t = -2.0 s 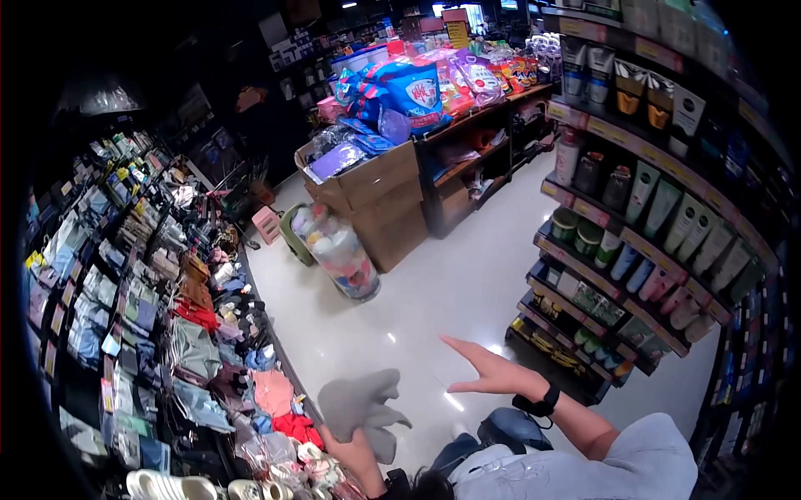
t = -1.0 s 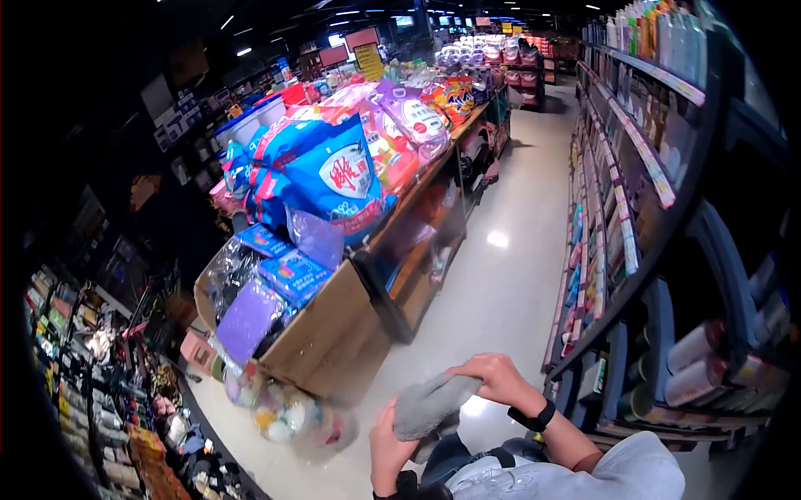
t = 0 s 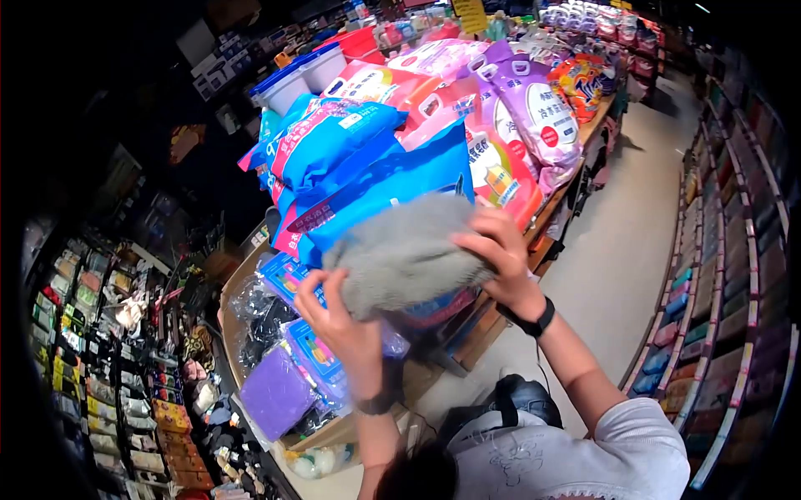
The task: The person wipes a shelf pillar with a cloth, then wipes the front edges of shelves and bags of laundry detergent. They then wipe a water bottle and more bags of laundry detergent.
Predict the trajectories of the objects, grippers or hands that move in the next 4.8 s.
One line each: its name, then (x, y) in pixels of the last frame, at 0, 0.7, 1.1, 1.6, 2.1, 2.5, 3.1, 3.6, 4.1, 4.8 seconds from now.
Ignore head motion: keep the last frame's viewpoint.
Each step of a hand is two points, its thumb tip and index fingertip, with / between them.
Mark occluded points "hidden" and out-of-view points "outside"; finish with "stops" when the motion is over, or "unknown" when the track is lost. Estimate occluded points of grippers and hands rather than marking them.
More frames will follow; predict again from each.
gray cleaning cloth: (407, 255) (407, 244) (396, 216) (413, 239) (427, 268) (419, 242) (464, 236) (487, 138) (515, 190) (474, 141)
left hand: (361, 299)/(343, 269) (394, 284)/(380, 254) (394, 252)/(378, 231) (390, 271)/(390, 248) (414, 293)/(410, 280) (411, 273)/(399, 261) (469, 279)/(459, 253) (495, 168)/(491, 140) (516, 210)/(516, 194) (489, 166)/(475, 142)
right hand: (460, 260)/(454, 235) (431, 273)/(427, 240) (418, 243)/(406, 211) (436, 259)/(428, 240) (447, 296)/(444, 274) (448, 266)/(434, 246) (493, 249)/(479, 236) (507, 161)/(497, 143) (528, 197)/(522, 186) (490, 155)/(476, 141)

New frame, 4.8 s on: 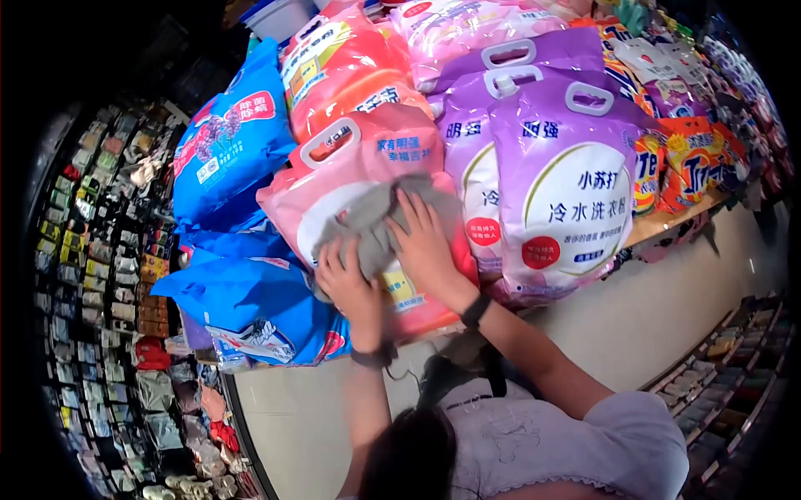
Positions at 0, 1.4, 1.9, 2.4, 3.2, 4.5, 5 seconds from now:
gray cleaning cloth: (377, 222) (405, 291) (401, 289) (578, 216) (593, 161) (560, 252) (603, 167)
left hand: (367, 276)/(356, 239) (381, 327)/(382, 311) (392, 330)/(381, 307) (548, 274)/(569, 234) (562, 209)/(583, 168) (527, 300)/(543, 270) (580, 215)/(601, 175)
right hand: (398, 248)/(387, 219) (426, 314)/(414, 292) (424, 313)/(412, 293) (598, 257)/(598, 228) (596, 204)/(601, 169) (565, 293)/(565, 268) (600, 211)/(609, 173)

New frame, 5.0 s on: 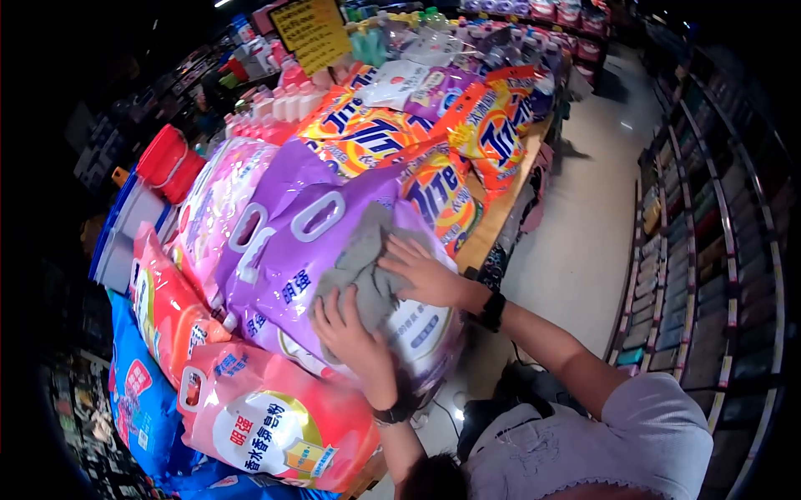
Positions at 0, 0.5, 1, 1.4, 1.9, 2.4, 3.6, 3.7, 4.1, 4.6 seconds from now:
gray cleaning cloth: (363, 269) (448, 286) (474, 235) (434, 175) (458, 205) (445, 184) (541, 343) (556, 392) outside outside
left hand: (366, 331)/(352, 291) (460, 327)/(450, 305) (484, 259)/(480, 232) (443, 195)/(435, 174) (464, 229)/(454, 210) (456, 213)/(443, 193) (564, 353)/(545, 355) (579, 400)/(561, 411) outside outside
right hand: (398, 296)/(379, 260) (481, 298)/(459, 286) (500, 247)/(483, 230) (460, 185)/(442, 169) (481, 217)/(466, 205) (469, 191)/(452, 183) (551, 326)/(523, 331) (568, 370)/(536, 382) (533, 487)/outside outside

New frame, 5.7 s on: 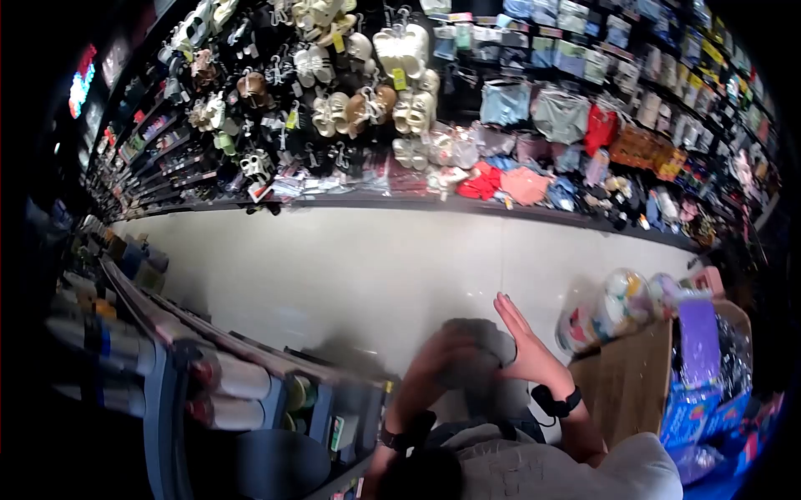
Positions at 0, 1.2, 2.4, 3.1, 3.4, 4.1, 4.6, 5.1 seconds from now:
gray cleaning cloth: (473, 355) (298, 172) (132, 234) (128, 214) (125, 225) (121, 210) (120, 200) (117, 204)
left hand: (461, 369)/(475, 351) (202, 227)/(192, 229) (136, 232)/(130, 245) (128, 220)/(126, 223) (121, 229)/(119, 232) (119, 211)/(116, 213) (120, 201)/(116, 204) (117, 207)/(114, 210)
right hand: (488, 372)/(495, 303) (298, 157)/(304, 157) (132, 232)/(130, 230) (131, 208)/(128, 207) (125, 207)/(123, 206) (122, 208)/(123, 211) (123, 196)/(122, 197) (119, 200)/(118, 200)

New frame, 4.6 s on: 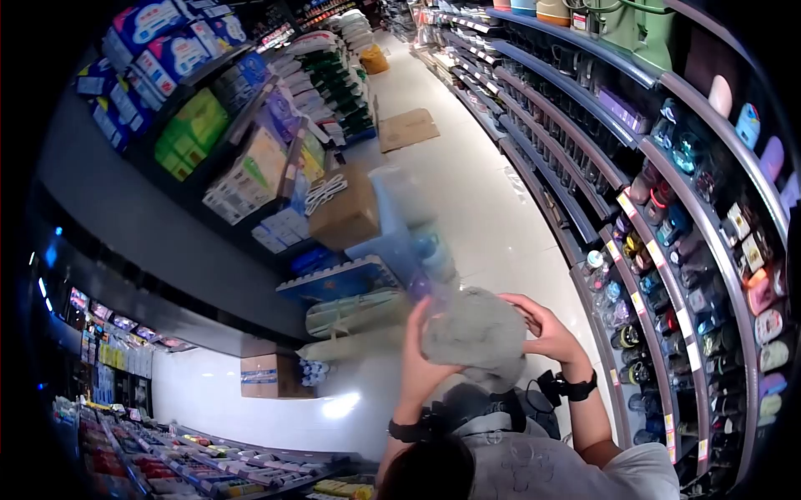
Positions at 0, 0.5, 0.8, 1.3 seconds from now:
gray cleaning cloth: (476, 335) (425, 171) (447, 109) (448, 67)
left hand: (472, 364)/(427, 299) (418, 186)/(391, 165) (441, 117)/(424, 102) (445, 73)/(434, 63)
right hand: (511, 351)/(497, 297) (446, 168)/(437, 149) (463, 112)/(460, 99) (459, 66)/(454, 62)

